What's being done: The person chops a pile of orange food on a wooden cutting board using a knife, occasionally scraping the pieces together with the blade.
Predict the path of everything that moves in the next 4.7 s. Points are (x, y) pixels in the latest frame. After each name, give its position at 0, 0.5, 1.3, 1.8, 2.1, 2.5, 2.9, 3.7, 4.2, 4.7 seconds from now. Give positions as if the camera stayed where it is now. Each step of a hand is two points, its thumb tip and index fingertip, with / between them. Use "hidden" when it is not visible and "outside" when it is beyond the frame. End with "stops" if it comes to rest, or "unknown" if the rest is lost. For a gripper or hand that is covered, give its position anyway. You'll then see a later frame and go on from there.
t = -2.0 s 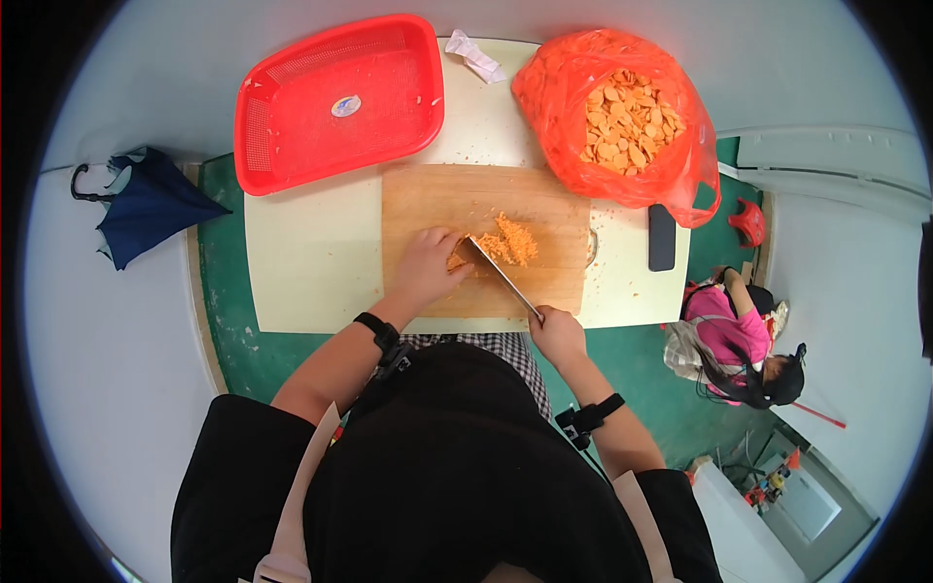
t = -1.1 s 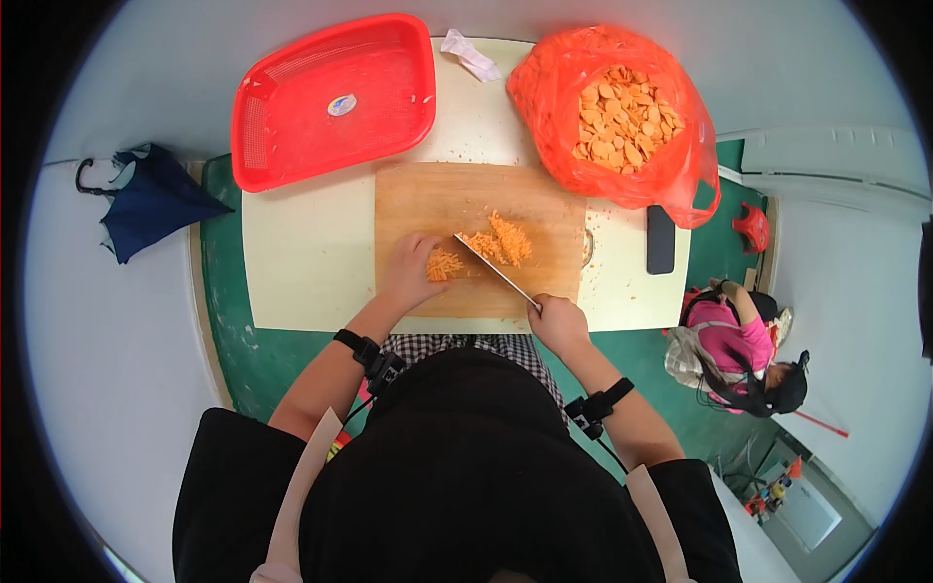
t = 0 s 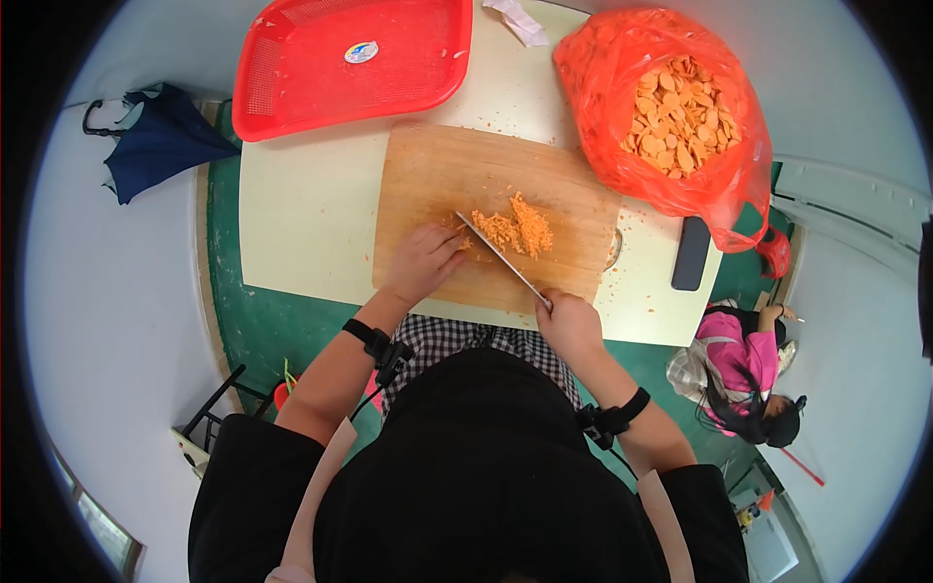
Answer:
steel cleaver knife: (501, 257) (510, 254) (481, 261) (482, 259) (503, 254) (478, 256) (478, 267) (470, 257) (473, 261) (482, 259)
right hand: (540, 305)/(546, 304) (545, 304)/(550, 302) (531, 308)/(537, 304) (526, 301)/(531, 297) (540, 305)/(543, 303) (520, 298)/(524, 295) (524, 308)/(530, 306) (516, 302)/(524, 301) (522, 305)/(529, 304) (528, 302)/(533, 301)

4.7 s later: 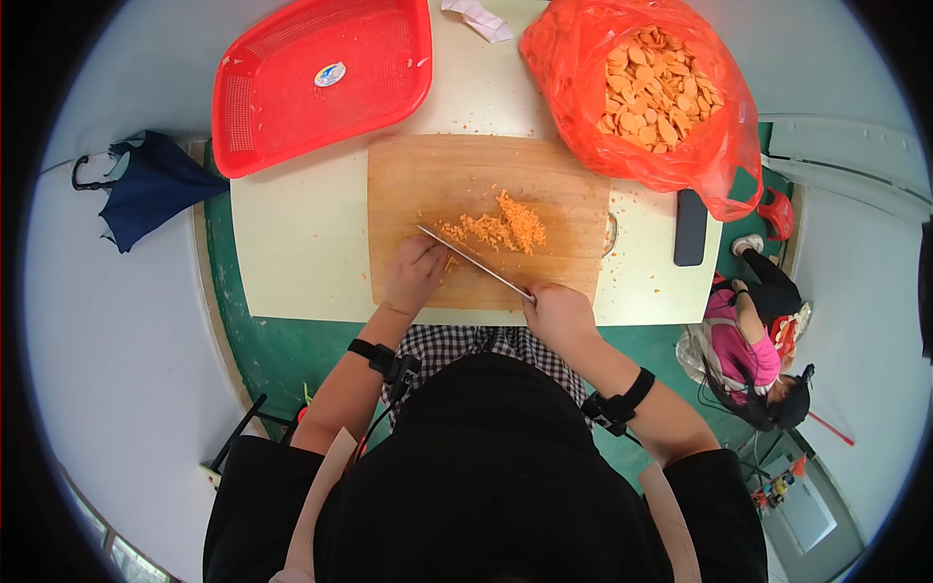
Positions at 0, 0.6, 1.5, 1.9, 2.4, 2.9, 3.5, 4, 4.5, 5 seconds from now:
steel cleaver knife: (475, 262) (459, 262) (449, 254) (484, 259) stops
left hand: (441, 254)/(442, 247) (438, 259)/(440, 250) (436, 259)/(443, 251) (437, 265)/(432, 251) (440, 263)/(434, 240) (444, 258)/(442, 247) (438, 261)/(431, 242) (434, 274)/(416, 242) (432, 279)/(420, 255) (447, 270)/(438, 246)
right hand: (527, 300)/(532, 297) (516, 299)/(523, 297) (507, 290)/(514, 288) (530, 300)/(537, 301) stops

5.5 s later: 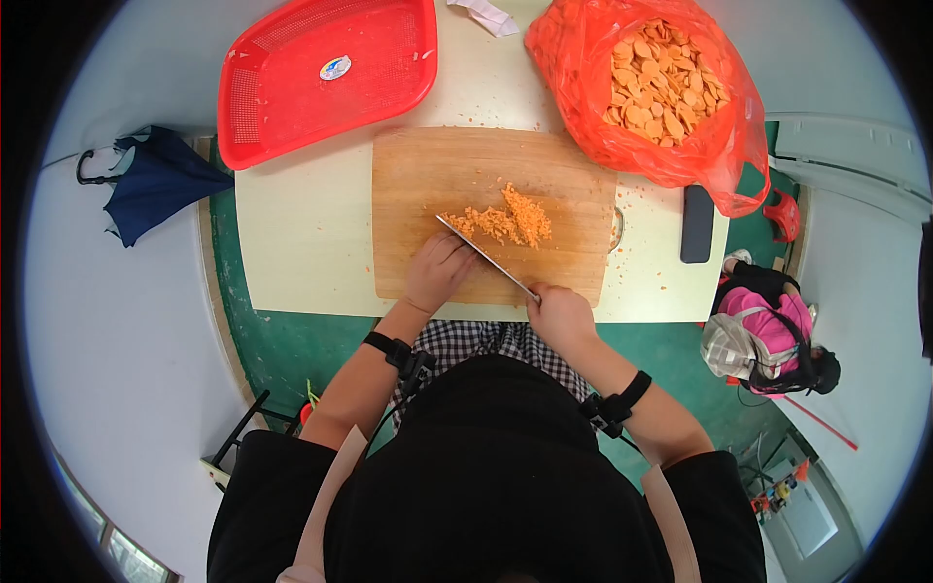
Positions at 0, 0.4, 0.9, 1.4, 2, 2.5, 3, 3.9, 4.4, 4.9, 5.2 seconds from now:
left hand: (472, 258)/(471, 246) (469, 258)/(469, 245) (466, 264)/(468, 250) (463, 261)/(467, 247) (474, 264)/(471, 254) (462, 259)/(459, 246) (459, 257)/(458, 251) stops

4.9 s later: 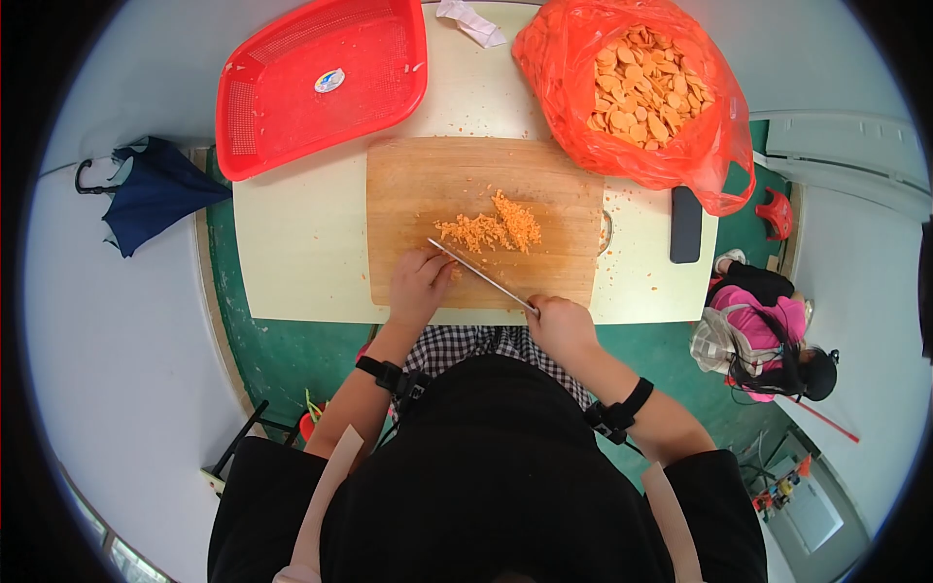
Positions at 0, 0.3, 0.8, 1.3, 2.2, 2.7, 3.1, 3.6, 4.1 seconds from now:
steel cleaver knife: (481, 274) (468, 275) (471, 278) (466, 276) (451, 271) (475, 261) (476, 263) (476, 261) (466, 278)
right hand: (532, 312)/(539, 314) (522, 310)/(528, 310) (525, 313)/(531, 314) (521, 314)/(527, 312) (509, 307)/(513, 307) (525, 299)/(530, 300) (524, 306)/(533, 309) (525, 304)/(532, 306) (520, 314)/(527, 313)

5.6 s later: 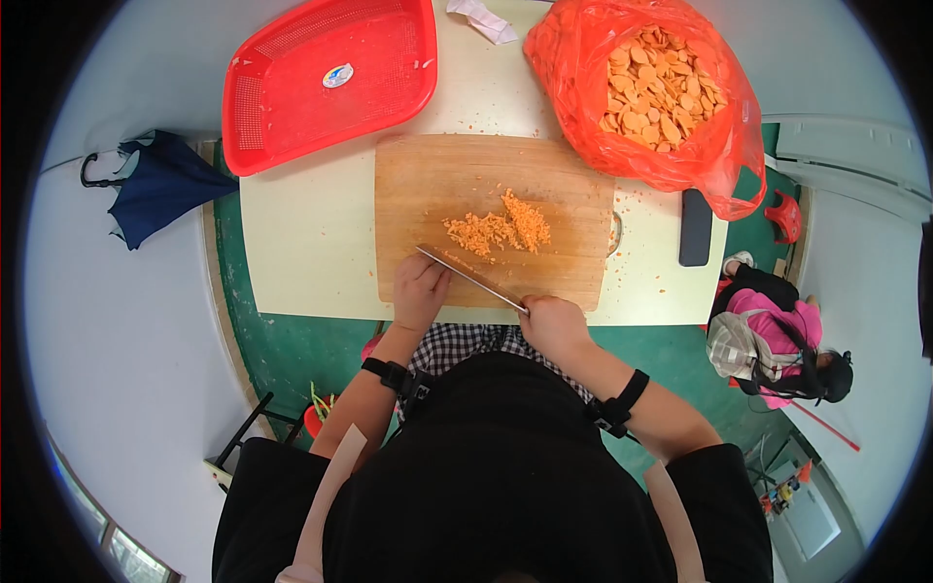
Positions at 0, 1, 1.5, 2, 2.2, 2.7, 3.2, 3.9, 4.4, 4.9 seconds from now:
steel cleaver knife: (471, 277) (457, 273) (485, 264) (479, 274) (475, 273) (474, 273) (472, 279) (495, 270) (477, 285) (478, 287)
left hand: (446, 273)/(444, 265) (446, 274)/(444, 265) (439, 281)/(429, 259) (435, 278)/(425, 257) (418, 269)/(414, 257) (439, 271)/(431, 259) (448, 273)/(444, 263) stops
right hand: (524, 313)/(531, 314) (512, 309)/(521, 310) (533, 305)/(539, 305) (527, 312)/(534, 316) (524, 312)/(530, 316) (522, 312)/(529, 318) (524, 315)/(532, 317) (541, 313)/(550, 318) (527, 322)/(534, 322) (531, 323)/(538, 324)

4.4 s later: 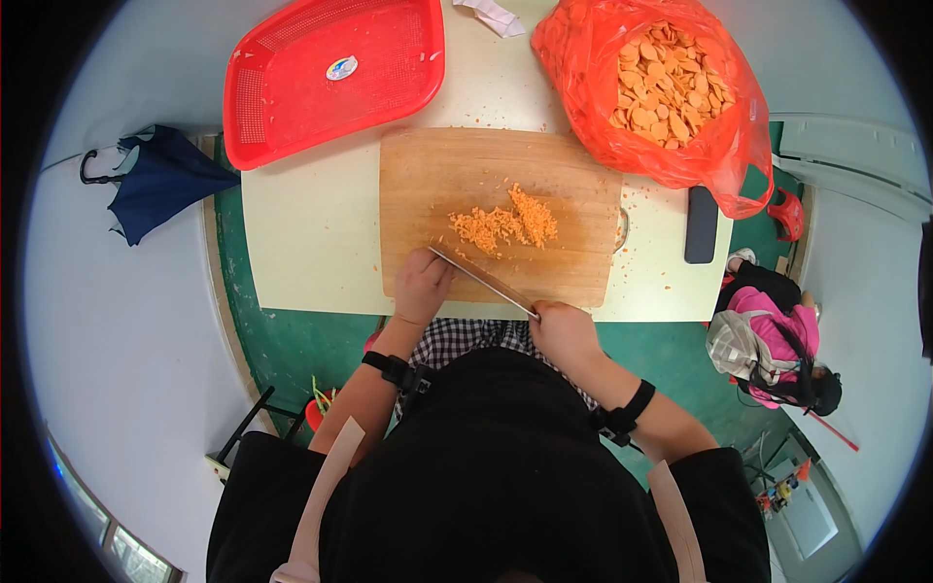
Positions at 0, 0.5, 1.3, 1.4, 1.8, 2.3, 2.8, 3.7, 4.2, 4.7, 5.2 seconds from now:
steel cleaver knife: (483, 280) (484, 282) (471, 276) (463, 272) (473, 278) (470, 270) (501, 261) (455, 271) (456, 276) (503, 271) (521, 263)
bunch of orange carrot strips: (445, 262) (446, 265) (443, 265) (442, 266) (443, 266) (444, 262) (446, 259) (438, 262) (437, 261) (442, 253) (460, 244)
left hand: (449, 265)/(448, 259) (447, 265)/(445, 259) (447, 271)/(447, 265) (447, 271)/(447, 265) (448, 270)/(446, 263) (448, 270)/(445, 264) (447, 262)/(445, 239) (438, 269)/(436, 262) (435, 273)/(434, 266) (438, 267)/(435, 256) (443, 274)/(444, 247)
right hand: (533, 318)/(540, 318) (537, 319)/(544, 320) (527, 313)/(532, 313) (520, 308)/(528, 308) (529, 313)/(537, 313) (526, 306)/(533, 306) (546, 302)/(555, 307) (510, 305)/(519, 305) (515, 309)/(519, 309) (549, 310)/(557, 313) (562, 307)/(570, 314)

